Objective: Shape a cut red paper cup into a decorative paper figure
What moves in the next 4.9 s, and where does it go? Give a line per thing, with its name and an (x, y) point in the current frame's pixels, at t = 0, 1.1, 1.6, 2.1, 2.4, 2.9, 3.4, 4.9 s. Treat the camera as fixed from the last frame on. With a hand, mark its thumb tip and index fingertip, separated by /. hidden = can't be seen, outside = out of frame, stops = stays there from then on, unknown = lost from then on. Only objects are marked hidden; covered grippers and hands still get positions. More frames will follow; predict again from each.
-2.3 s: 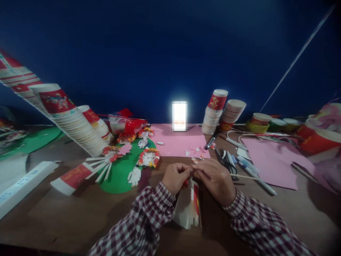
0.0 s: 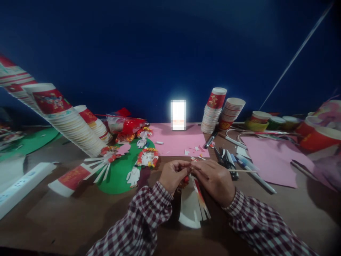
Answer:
cut paper cup piece with curled strips: (192, 202) (193, 198) (191, 196) (191, 197) (192, 197) (194, 194) (191, 195) (191, 192)
thin wooden stick: (232, 171) (233, 171) (233, 172) (233, 172) (232, 173) (235, 175) (235, 176) (231, 163)
left hand: (193, 168)/(191, 165) (192, 167)/(187, 163) (192, 167)/(187, 162) (191, 170)/(185, 163) (192, 171)/(184, 159) (198, 175)/(189, 157) (194, 171)/(196, 170) (190, 168)/(190, 168)

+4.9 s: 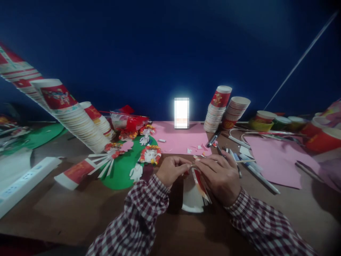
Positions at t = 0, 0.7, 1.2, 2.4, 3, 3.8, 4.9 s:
cut paper cup piece with curled strips: (194, 189) (193, 187) (195, 187) (197, 174) (196, 179) (198, 179) (194, 200)
thin wooden stick: (235, 161) (236, 160) (236, 159) (242, 178) (241, 175) (215, 170) (206, 174)
left hand: (193, 166)/(193, 165) (193, 166)/(193, 159) (193, 165)/(193, 159) (187, 162)/(187, 155) (190, 160)/(190, 159) (190, 160)/(190, 163) (191, 160)/(194, 164)
right hand: (201, 170)/(196, 163) (201, 169)/(195, 163) (200, 169)/(196, 163) (204, 169)/(202, 154) (205, 169)/(200, 165) (205, 172)/(204, 158) (209, 178)/(199, 162)

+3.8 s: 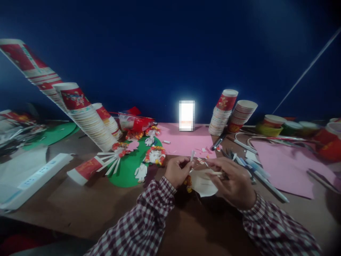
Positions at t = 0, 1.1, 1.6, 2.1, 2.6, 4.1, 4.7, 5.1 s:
cut paper cup piece with curled strips: (201, 181) (197, 202) (206, 208) (204, 205) (201, 204) (198, 207) (204, 210) (198, 212)
thin wooden stick: (220, 174) (210, 176) (250, 181) (250, 182) (249, 182) (248, 184) (246, 181) (246, 180)
left hand: (194, 162)/(194, 165) (196, 162)/(198, 166) (201, 173)/(204, 167) (200, 167)/(203, 165) (200, 166)/(202, 167) (201, 169)/(204, 169) (201, 169)/(203, 173) (202, 169)/(201, 173)
right hand: (209, 175)/(208, 161) (213, 180)/(203, 164) (211, 168)/(207, 162) (211, 169)/(204, 162) (209, 169)/(203, 163) (207, 171)/(202, 165) stops

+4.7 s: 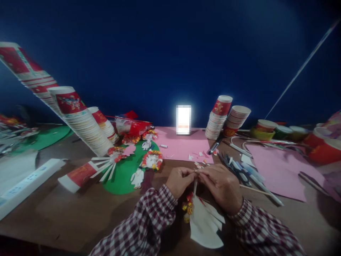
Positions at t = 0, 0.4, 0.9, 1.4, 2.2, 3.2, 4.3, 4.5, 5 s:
left hand: (199, 174)/(201, 178) (200, 174)/(199, 178) (195, 168)/(196, 179) (196, 171)/(197, 178) (197, 174)/(198, 174) (198, 175)/(198, 167) (197, 174)/(196, 167) (197, 174)/(196, 167) (198, 177)/(195, 166)

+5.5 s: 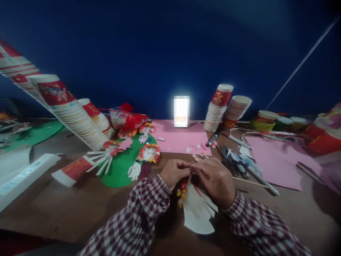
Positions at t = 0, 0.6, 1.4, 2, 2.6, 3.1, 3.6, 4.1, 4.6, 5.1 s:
cut paper cup piece with curled strips: (196, 205) (198, 204) (199, 202) (197, 199) (197, 198) (199, 201) (198, 198) (194, 195) (193, 194) (190, 195)
thin wooden stick: (237, 178) (236, 178) (236, 179) (237, 187) (237, 184) stops
left hand: (196, 170)/(197, 169) (193, 162)/(192, 173) (194, 165)/(193, 170) (193, 168)/(189, 158) (193, 163)/(190, 159) (193, 166)/(190, 161) (193, 167)/(189, 161) (195, 170)/(190, 159) (196, 171)/(192, 160) (196, 171)/(196, 168)

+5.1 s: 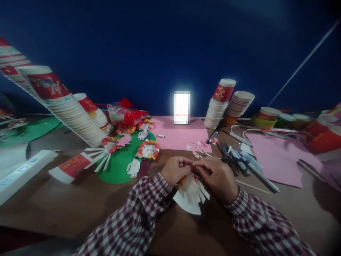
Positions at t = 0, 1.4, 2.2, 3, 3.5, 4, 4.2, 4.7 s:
thin wooden stick: (238, 181) (238, 181) (237, 181) (236, 176) (236, 176) (234, 174) (234, 171) (236, 162)
left hand: (196, 168)/(196, 165) (195, 164)/(193, 170) (194, 167)/(192, 162) (195, 164)/(191, 157) (193, 165)/(194, 169) (192, 164)/(191, 170) (191, 165)/(190, 171) (191, 164)/(193, 166)

